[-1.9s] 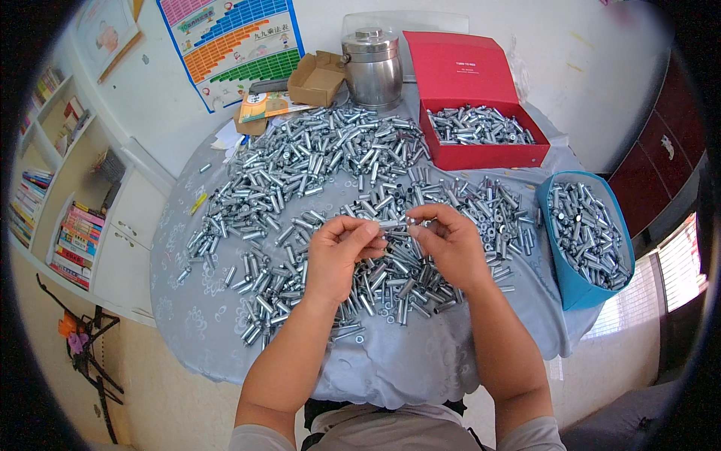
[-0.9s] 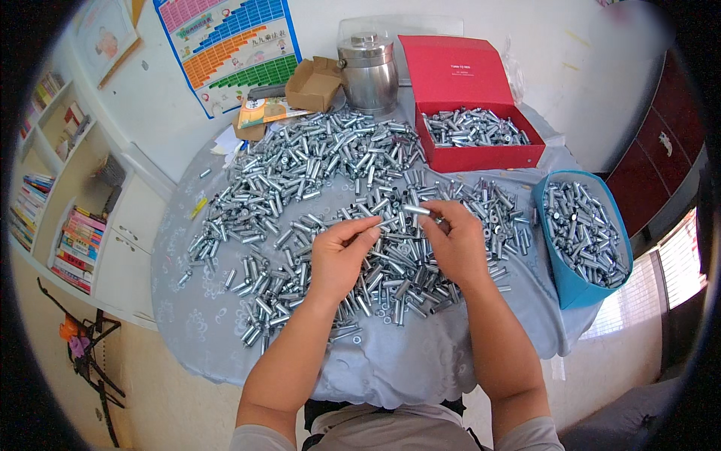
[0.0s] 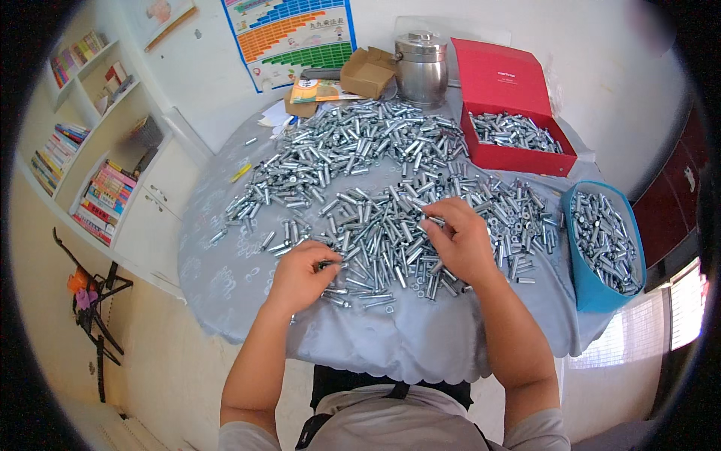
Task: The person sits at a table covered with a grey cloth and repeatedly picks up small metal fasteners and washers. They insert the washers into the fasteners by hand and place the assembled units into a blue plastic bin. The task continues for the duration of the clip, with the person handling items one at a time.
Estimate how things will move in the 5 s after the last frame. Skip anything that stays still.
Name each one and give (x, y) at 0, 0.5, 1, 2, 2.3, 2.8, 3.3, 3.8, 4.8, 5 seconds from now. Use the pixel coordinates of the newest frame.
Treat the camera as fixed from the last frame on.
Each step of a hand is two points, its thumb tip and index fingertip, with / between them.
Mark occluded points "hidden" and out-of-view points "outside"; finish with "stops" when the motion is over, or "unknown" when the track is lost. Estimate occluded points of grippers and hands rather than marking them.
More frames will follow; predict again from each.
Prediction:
silver sleeve anchor bolt: (328, 264) (344, 257) (424, 204) (432, 212) (434, 209) (434, 209) (428, 208) (428, 205) hidden hidden
left hand: (336, 267)/(338, 258) (338, 261)/(340, 247) (416, 206)/(421, 194) (418, 212)/(421, 205) (417, 211)/(421, 204) (418, 209)/(421, 205) (412, 200)/(415, 211) (416, 204)/(417, 202) (370, 205)/(372, 200) (340, 252)/(342, 249)
right hand: (429, 225)/(429, 213) (421, 225)/(421, 215) (446, 203)/(439, 213) (446, 218)/(444, 206) (447, 219)/(446, 206) (448, 216)/(446, 205) (449, 219)/(449, 206) (446, 216)/(443, 201) (458, 207)/(459, 199) (447, 213)/(446, 205)

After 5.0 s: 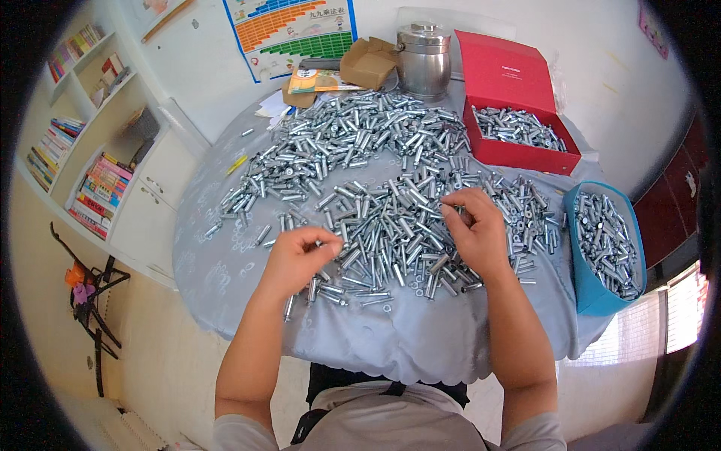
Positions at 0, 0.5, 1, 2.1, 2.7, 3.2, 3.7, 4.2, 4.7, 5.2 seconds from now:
silver sleeve anchor bolt: hidden hidden (354, 268) (435, 204) (438, 203) (437, 202) (433, 201) (431, 201) (433, 196) (437, 198)
left hand: (337, 249)/(339, 245) (327, 296)/(333, 285) (348, 275)/(352, 262) (422, 204)/(424, 198) (425, 205)/(426, 199) (424, 202)/(426, 198) (420, 190)/(420, 207) (417, 184)/(417, 209) (422, 195)/(422, 194) (425, 198)/(425, 195)

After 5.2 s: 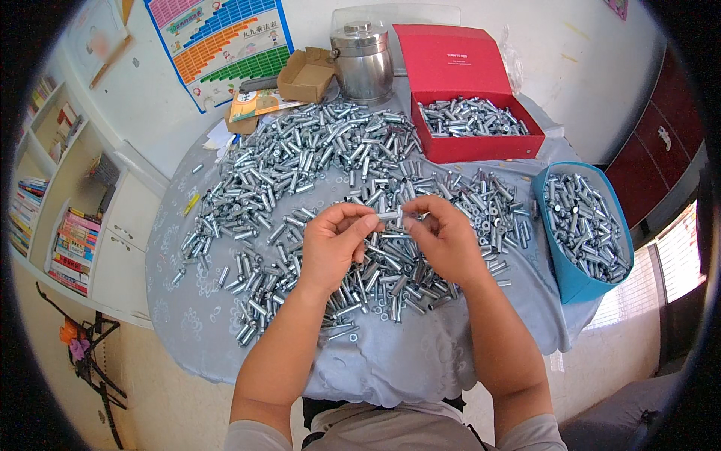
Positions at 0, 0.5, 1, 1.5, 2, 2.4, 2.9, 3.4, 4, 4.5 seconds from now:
silver sleeve anchor bolt: hidden hidden (347, 289) (354, 251) (389, 222) stops
left hand: (373, 219)/(375, 214) (370, 218)/(374, 197) (354, 294)/(350, 282) (355, 264)/(354, 248) (376, 230)/(375, 219) (374, 233)/(373, 222) (369, 228)/(368, 224) stops
right hand: (408, 226)/(405, 210) (435, 205)/(433, 190) (430, 205)/(430, 194) (413, 214)/(412, 205) (408, 215)/(409, 237) (405, 222)/(404, 232) (403, 223)/(401, 213) (404, 230)/(401, 219) stops

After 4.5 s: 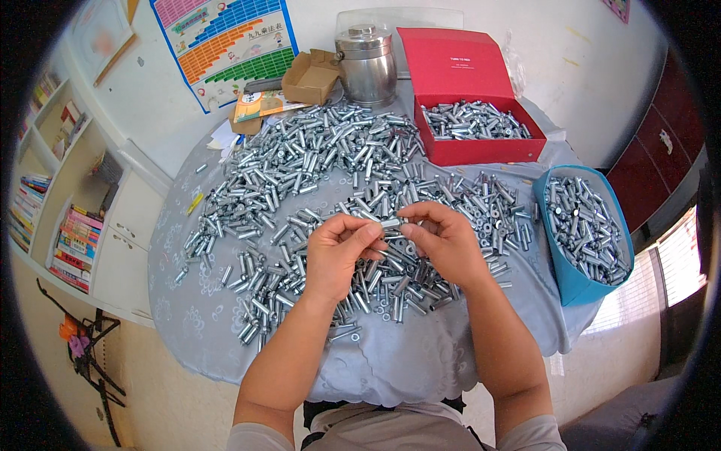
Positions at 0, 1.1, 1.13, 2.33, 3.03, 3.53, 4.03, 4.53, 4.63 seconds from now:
silver sleeve anchor bolt: hidden hidden hidden hidden (303, 285) (384, 225) (392, 228) stops
left hand: (372, 225)/(373, 227) (369, 215)/(372, 228) (371, 215)/(373, 226) (287, 301)/(284, 296) (302, 302)/(304, 281) (366, 223)/(366, 214) (375, 233)/(379, 225) stops

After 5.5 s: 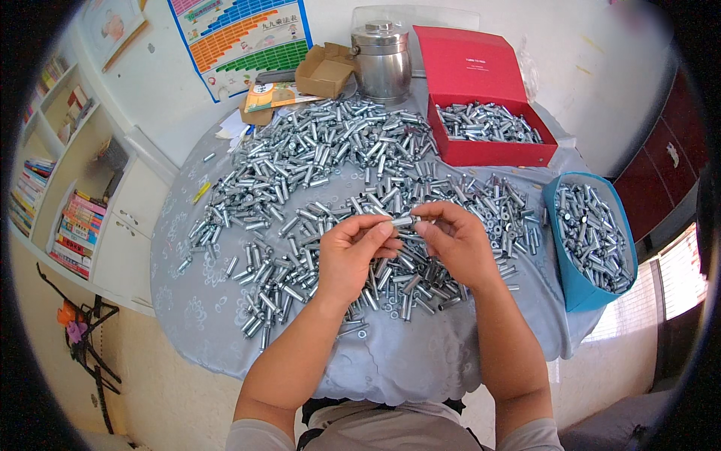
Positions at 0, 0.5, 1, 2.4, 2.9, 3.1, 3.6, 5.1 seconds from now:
silver sleeve anchor bolt: hidden hidden hidden (305, 292) (338, 240) (385, 220) (401, 227) (400, 225)
left hand: (383, 224)/(388, 219) (370, 213)/(375, 232) (381, 221)/(383, 217) (311, 295)/(308, 285) (342, 254)/(344, 230) (374, 225)/(375, 209) (384, 231)/(387, 222) (382, 226)/(385, 222)

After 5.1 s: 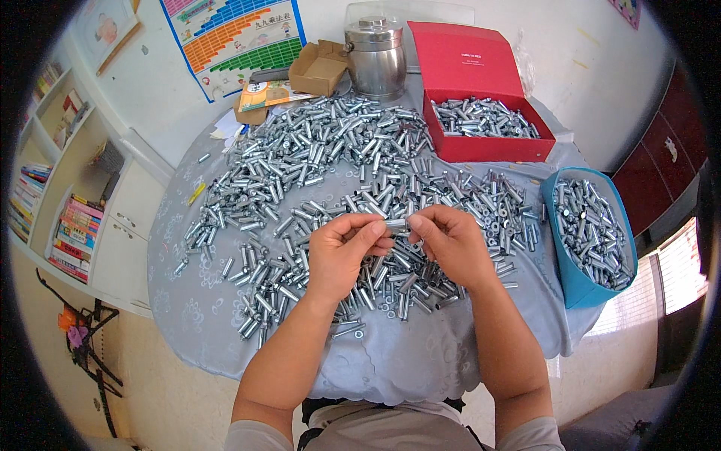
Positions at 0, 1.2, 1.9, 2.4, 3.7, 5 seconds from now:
left hand: (377, 225)/(381, 220) (377, 222)/(377, 216) (372, 213)/(378, 206) (279, 258)/(284, 254) (377, 223)/(380, 212) (376, 220)/(378, 212)
right hand: (411, 228)/(409, 216) (408, 232)/(404, 209) (439, 206)/(439, 188) (425, 211)/(423, 200) (416, 220)/(411, 216) (414, 219)/(410, 212)

